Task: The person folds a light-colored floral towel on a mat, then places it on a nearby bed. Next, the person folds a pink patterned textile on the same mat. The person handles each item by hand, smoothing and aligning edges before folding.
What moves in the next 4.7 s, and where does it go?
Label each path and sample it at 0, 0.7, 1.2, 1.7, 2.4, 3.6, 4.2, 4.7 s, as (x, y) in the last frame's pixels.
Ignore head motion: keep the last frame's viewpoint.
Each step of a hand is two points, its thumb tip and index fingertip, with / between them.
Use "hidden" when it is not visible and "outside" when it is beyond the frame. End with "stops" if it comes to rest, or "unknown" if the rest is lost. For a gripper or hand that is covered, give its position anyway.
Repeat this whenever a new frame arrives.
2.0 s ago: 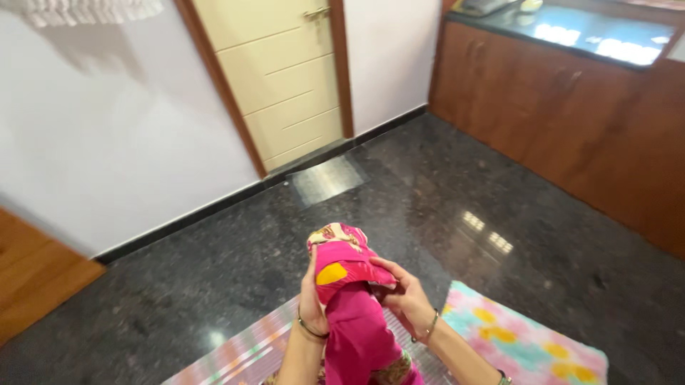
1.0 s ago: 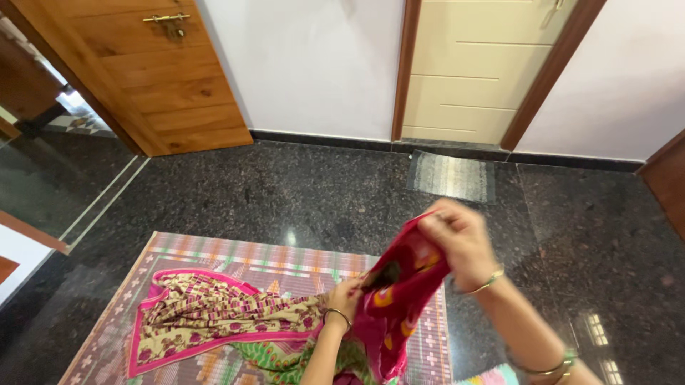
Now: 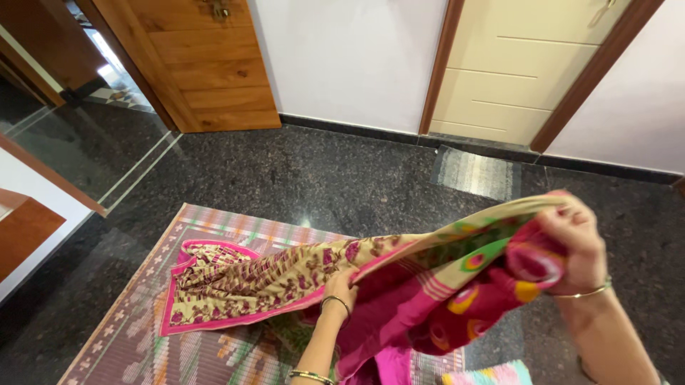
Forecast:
pink patterned saree: (375, 294) (342, 299) (376, 280) (360, 299) (373, 275) (361, 294) (376, 289) (376, 324)
left hand: (356, 288)/(356, 272) (422, 242)/(417, 232) (302, 264)/(301, 254) (404, 247)/(400, 231) (333, 221)/(338, 218) (352, 236)/(358, 227) (275, 254)/(284, 239) (345, 271)/(345, 275)
right hand: (537, 212)/(536, 204) (417, 254)/(413, 244) (534, 158)/(535, 167) (405, 248)/(398, 236) (452, 194)/(462, 182) (386, 261)/(385, 221) (434, 247)/(424, 242) (447, 251)/(483, 253)

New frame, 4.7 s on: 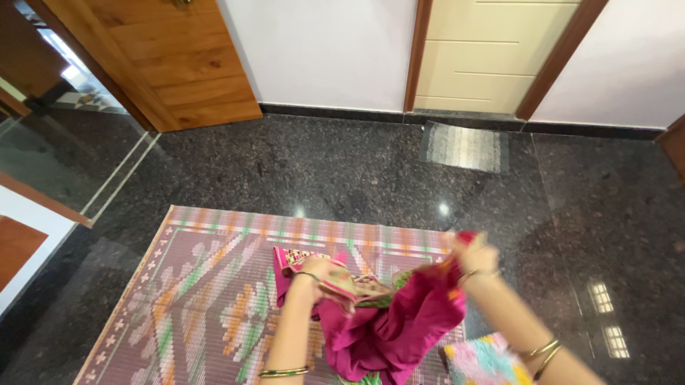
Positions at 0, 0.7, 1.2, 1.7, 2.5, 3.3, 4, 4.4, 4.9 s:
pink patterned saree: (377, 315) (379, 315) (374, 294) (380, 297) (372, 315) (368, 302) (328, 288) (336, 283) (355, 305)
left hand: (342, 264)/(342, 268) (322, 258)/(324, 253) (340, 254)/(345, 256) (342, 222)/(348, 228) (383, 247)/(384, 262) (317, 236)/(320, 247) (155, 250)/(168, 248) (168, 229)/(178, 230) (212, 231)/(214, 240)
right hand: (445, 237)/(481, 236) (451, 251)/(458, 254) (452, 255)/(455, 259) (421, 250)/(425, 247) (387, 253)/(390, 246) (352, 276)/(351, 261) (398, 237)/(400, 237) (422, 238)/(424, 236) (415, 262)/(410, 269)

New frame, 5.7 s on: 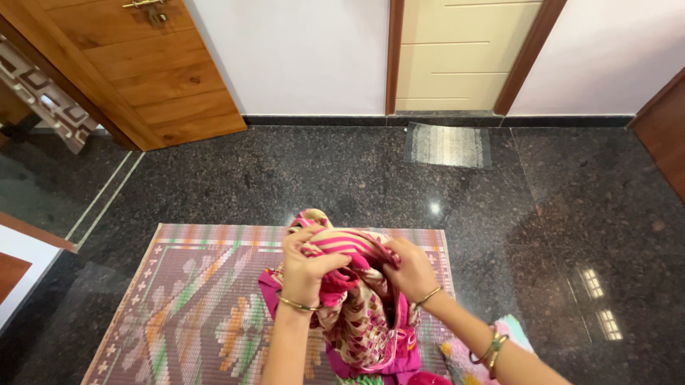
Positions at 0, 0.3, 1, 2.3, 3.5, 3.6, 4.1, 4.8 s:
pink patterned saree: (359, 302) (347, 298) (344, 291) (385, 307) (440, 281) (438, 278) (438, 272) (394, 297)
left hand: (347, 259)/(343, 240) (291, 255)/(277, 237) (248, 250)/(233, 235) (399, 247)/(395, 236) (362, 283)/(364, 277) (354, 280)/(354, 277) (351, 279)/(342, 267) (410, 251)/(411, 246)
right hand: (383, 265)/(382, 251) (404, 252)/(400, 241) (416, 245)/(413, 245) (410, 249)/(409, 238) (577, 177)/(576, 175) (597, 178)/(593, 179) (611, 178)/(601, 177) (413, 273)/(402, 247)

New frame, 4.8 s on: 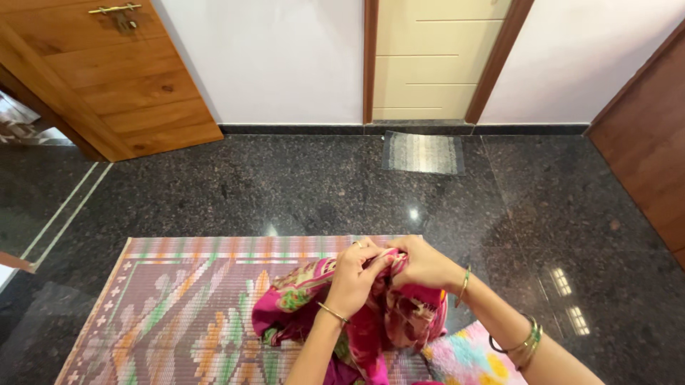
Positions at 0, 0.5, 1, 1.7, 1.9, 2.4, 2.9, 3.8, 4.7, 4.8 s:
pink patterned saree: (372, 305) (383, 284) (405, 275) (402, 273) (411, 271) (409, 267) (409, 267) (413, 288) (410, 299) (410, 297)
left hand: (386, 258)/(387, 252) (376, 272)/(369, 259) (315, 283)/(320, 265) (341, 295)/(351, 289) (400, 285)/(391, 276) (384, 267)/(364, 249) (347, 279)/(347, 270) (343, 264)/(348, 262) (398, 306)/(402, 283) (393, 304)/(392, 283)
right hand: (389, 279)/(377, 254) (416, 221)/(414, 211) (491, 189)/(493, 182) (493, 174)/(494, 171) (469, 168)/(473, 164) (456, 190)/(461, 182) (489, 181)/(497, 171) (495, 224)/(498, 190) (452, 207)/(467, 207) (458, 206)/(471, 206)

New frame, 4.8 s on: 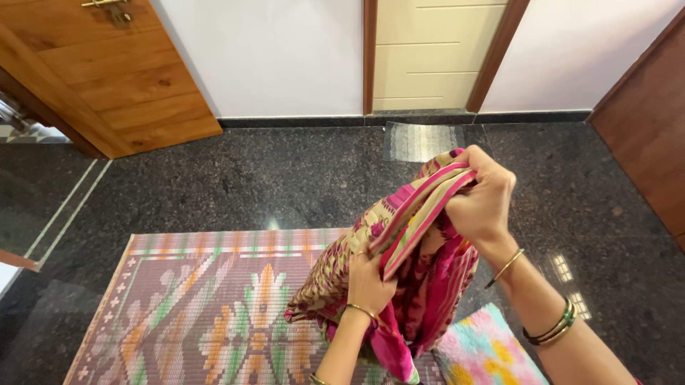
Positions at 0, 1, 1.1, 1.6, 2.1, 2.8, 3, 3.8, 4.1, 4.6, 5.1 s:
pink patterned saree: (401, 265) (424, 261) (422, 262) (425, 261) (414, 269) (397, 281) (402, 277) (416, 273) (421, 273) (412, 270) (392, 291)
left hand: (387, 276)/(385, 257) (336, 273)/(344, 256) (337, 273)/(345, 259) (338, 255)/(336, 244) (380, 222)/(385, 224) (390, 253)/(386, 236) (378, 263)/(371, 247) (380, 287)/(389, 274) (367, 273)/(364, 269) (329, 247)/(323, 245) (422, 229)/(424, 228)
right hand: (442, 175)/(454, 174) (532, 177)/(529, 180) (544, 180)/(537, 182) (551, 185)/(544, 186) (476, 214)/(481, 170) (434, 213)/(433, 204) (445, 208)/(445, 198) (476, 206)/(477, 195) (485, 204)/(488, 194) (486, 208)/(492, 197) (423, 246)/(410, 227)

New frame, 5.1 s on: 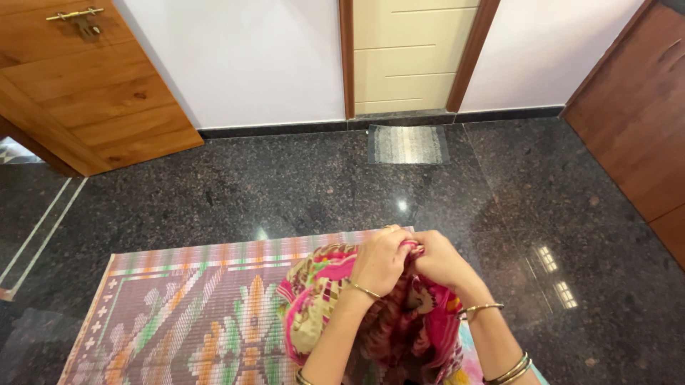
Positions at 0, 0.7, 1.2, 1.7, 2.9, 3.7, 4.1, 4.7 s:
pink patterned saree: (380, 308) (402, 290) (394, 278) (380, 309) (375, 298) (366, 301) (365, 301) (360, 305)
left hand: (408, 243)/(410, 241) (337, 289)/(337, 279) (285, 261)/(277, 271) (386, 255)/(369, 255) (279, 270)/(276, 267) (295, 263)/(294, 278) (343, 290)/(347, 296) (311, 295)/(316, 293)
right hand: (409, 259)/(396, 240) (458, 221)/(453, 215) (459, 216)/(461, 209) (396, 261)/(383, 244) (408, 254)/(400, 238) (436, 247)/(442, 251) (348, 302)/(354, 292) (357, 313)/(349, 301)

